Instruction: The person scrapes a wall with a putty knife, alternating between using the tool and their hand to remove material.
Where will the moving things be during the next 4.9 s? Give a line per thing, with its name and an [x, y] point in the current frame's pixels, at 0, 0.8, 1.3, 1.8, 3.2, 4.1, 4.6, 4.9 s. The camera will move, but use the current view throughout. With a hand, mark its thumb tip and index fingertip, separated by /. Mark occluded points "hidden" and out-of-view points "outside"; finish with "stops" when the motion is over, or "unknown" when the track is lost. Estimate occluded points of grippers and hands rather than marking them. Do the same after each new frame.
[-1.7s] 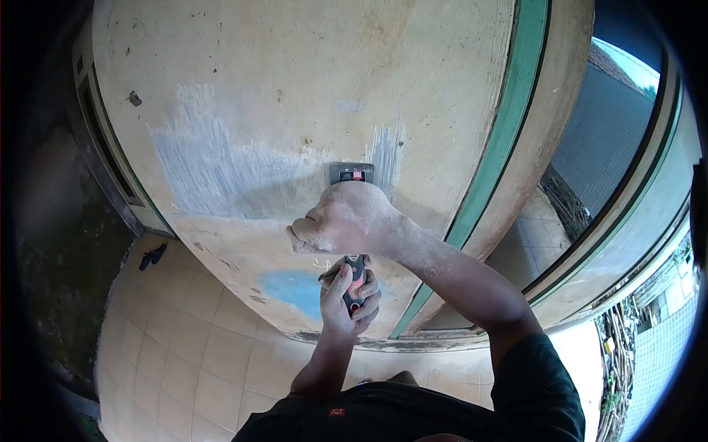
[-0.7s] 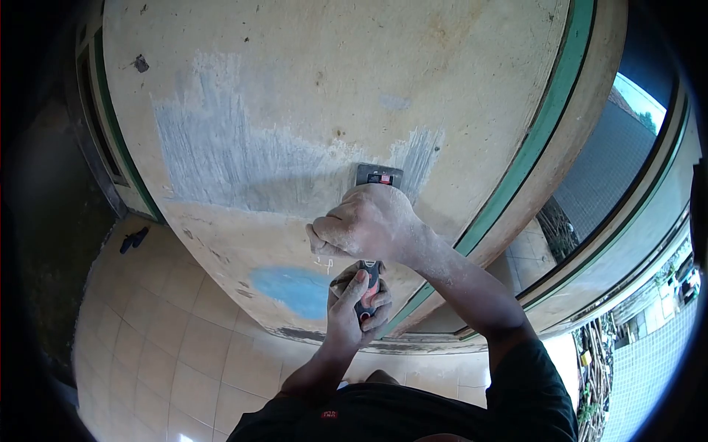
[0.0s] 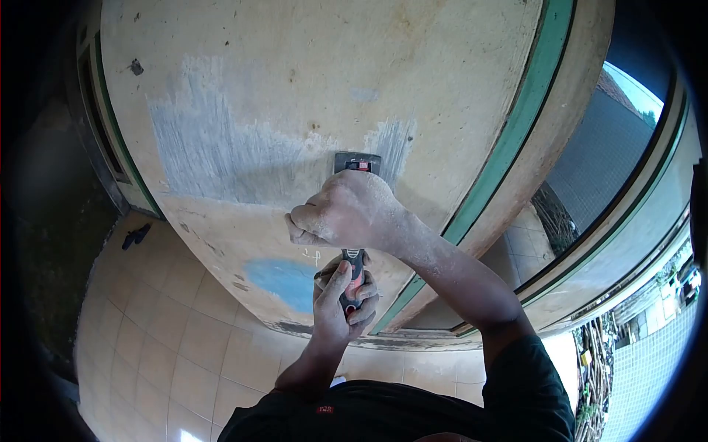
putty knife with black and red handle: [354, 253] [355, 226] [366, 308] [391, 328] [431, 340] [459, 347] stops
small folded piece of sandpaper: [323, 276] [320, 248] [329, 334] [335, 346] [212, 134] [217, 125] [168, 96] [360, 167]
left hand: [340, 258]/[367, 258] [340, 232]/[367, 236] [343, 322]/[354, 318] [347, 345]/[336, 345] [224, 146]/[216, 148] [220, 135]/[208, 128] [176, 101]/[174, 113] [357, 169]/[352, 174]
right hand: [298, 220]/[324, 217] [297, 189]/[322, 186] [395, 318]/[392, 323] [372, 327]/[369, 338] [419, 349]/[427, 362] [448, 355]/[451, 362] stops

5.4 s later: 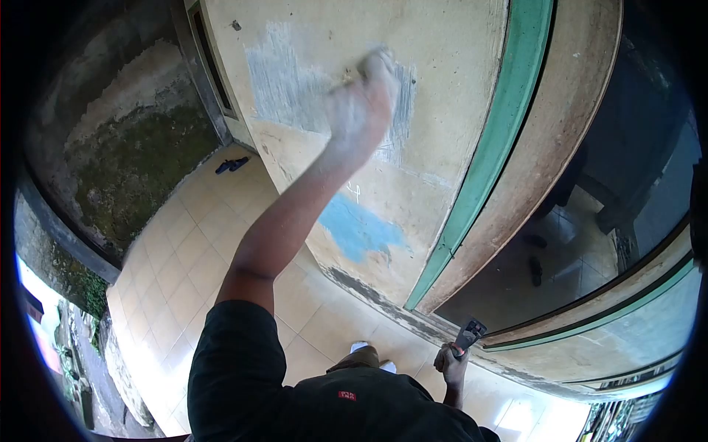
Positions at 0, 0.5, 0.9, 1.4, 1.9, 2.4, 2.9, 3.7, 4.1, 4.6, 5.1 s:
putty knife with black and red handle: [462, 344] [451, 342] [447, 341] [391, 314] [318, 271] [289, 246] [286, 201] [360, 155] [329, 206] [364, 140] [371, 135]
small folded piece of sandpaper: [382, 57] [386, 146] [333, 114] [319, 221] hidden hidden hidden hidden hidden hidden hidden
left hand: [382, 76]/[374, 82] [387, 151]/[380, 151] [334, 125]/[325, 127] [318, 221]/[321, 222] [293, 277]/[311, 277] [272, 275]/[289, 266] [290, 240]/[293, 235] [331, 228]/[336, 227] [324, 227]/[332, 222] [310, 186]/[325, 193] [288, 181]/[307, 189]
right hand: [444, 349]/[443, 357] [434, 346]/[434, 355] [429, 346]/[427, 356] [373, 313]/[370, 329] [304, 261]/[297, 268] [309, 250]/[311, 251] [294, 195]/[285, 194] [311, 184]/[320, 181] [315, 180]/[324, 177] [314, 170]/[323, 166] [307, 150]/[318, 145]

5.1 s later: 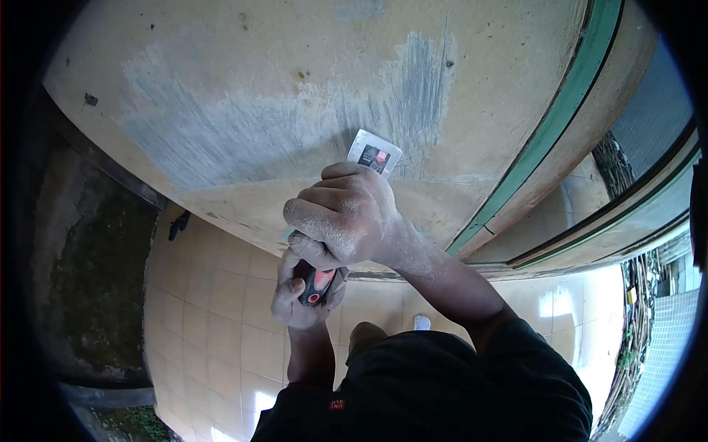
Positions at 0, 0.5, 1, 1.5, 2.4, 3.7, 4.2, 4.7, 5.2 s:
putty knife with black and red handle: [372, 160] [331, 165] [342, 163] [360, 166] [380, 160] [316, 166] [323, 168] [338, 158] [389, 159]
left hand: [292, 284]/[323, 280] [233, 277]/[244, 273] [248, 275]/[260, 267] [255, 270]/[266, 268] [254, 248]/[277, 256] [202, 244]/[222, 231] [189, 236]/[216, 238] [182, 239]/[210, 239] [216, 241]/[247, 240]
right hand: [293, 234]/[309, 221] [254, 214]/[267, 213] [247, 210]/[277, 204] [259, 215]/[295, 216] [280, 180]/[311, 199] [235, 183]/[254, 198] [231, 198]/[248, 185] [248, 200]/[264, 193] [282, 196]/[304, 192]

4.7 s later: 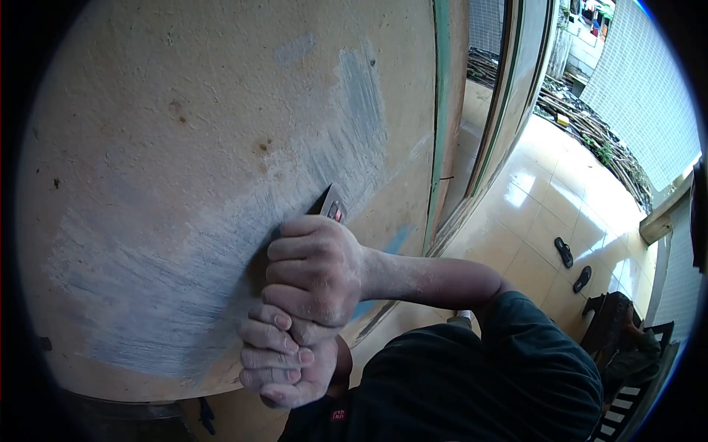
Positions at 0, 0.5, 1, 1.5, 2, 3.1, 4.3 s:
putty knife with black and red handle: [333, 208] [372, 174] [367, 183] [370, 188] [380, 184] [328, 212] [341, 185]
left hand: [270, 409]/[295, 382] [306, 375]/[327, 347] [332, 380]/[355, 355] [337, 390]/[356, 361] [283, 341]/[314, 328] [331, 398]/[339, 371] [318, 435]/[333, 395]
right hand: [287, 317]/[295, 297] [315, 283]/[328, 263] [328, 294]/[341, 273] [336, 298]/[349, 280] [319, 270]/[332, 257] [313, 324]/[321, 300] [319, 310]/[330, 289]

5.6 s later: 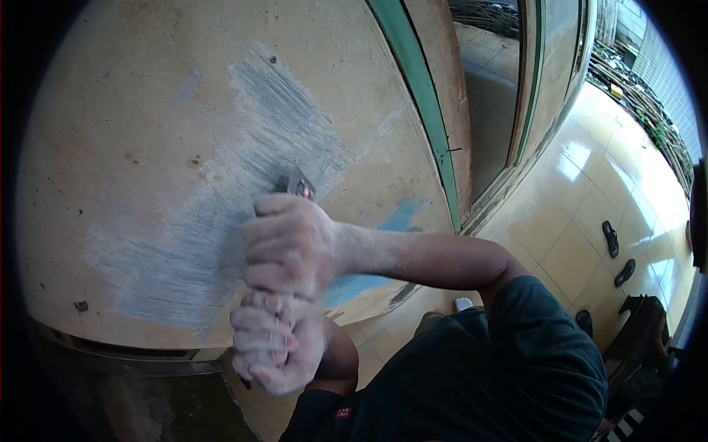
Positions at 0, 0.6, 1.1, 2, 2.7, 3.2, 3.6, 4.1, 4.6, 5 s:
putty knife with black and red handle: [300, 188] [304, 181] [306, 200] [309, 211] [318, 156] [172, 230] [202, 200] [258, 157] [311, 236] [228, 205]
left hand: [248, 363]/[275, 344] [245, 369]/[270, 350] [254, 364]/[270, 341] [259, 373]/[280, 354] [228, 329]/[260, 321] [151, 174]/[200, 215] [255, 114]/[257, 157] [305, 112]/[287, 167] [266, 116]/[264, 197] [154, 136]/[178, 203]
right hand: [256, 291]/[274, 264] [256, 293]/[266, 268] [257, 290]/[276, 267] [271, 308]/[288, 285] [261, 259]/[270, 239] [271, 172]/[270, 193] [435, 149]/[407, 159] [438, 183]/[432, 201] [388, 142]/[362, 149] [234, 133]/[216, 147]

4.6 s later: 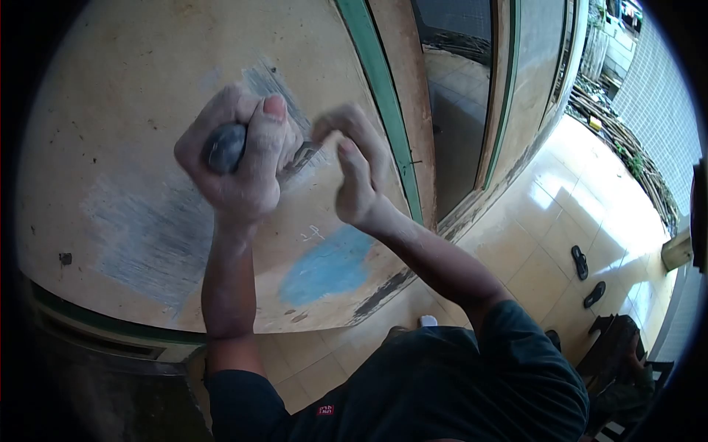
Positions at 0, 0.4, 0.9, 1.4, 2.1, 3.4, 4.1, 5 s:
putty knife with black and red handle: [285, 171] [232, 156] [265, 140] [202, 160] [267, 180] [190, 228] [334, 314] [390, 296]
left hand: [273, 96]/[262, 145] [202, 96]/[203, 144] [225, 71]/[229, 123] [254, 96]/[254, 150] [227, 141]/[235, 180] [201, 144]/[215, 193] [255, 312]/[285, 291] [396, 344]/[400, 345]
right hand: [344, 130]/[328, 138] [246, 111]/[228, 121] [271, 95]/[247, 113] [292, 117]/[263, 126] [262, 153]/[251, 160] [251, 146]/[238, 139] [345, 287]/[354, 299] [356, 265]/[383, 268]

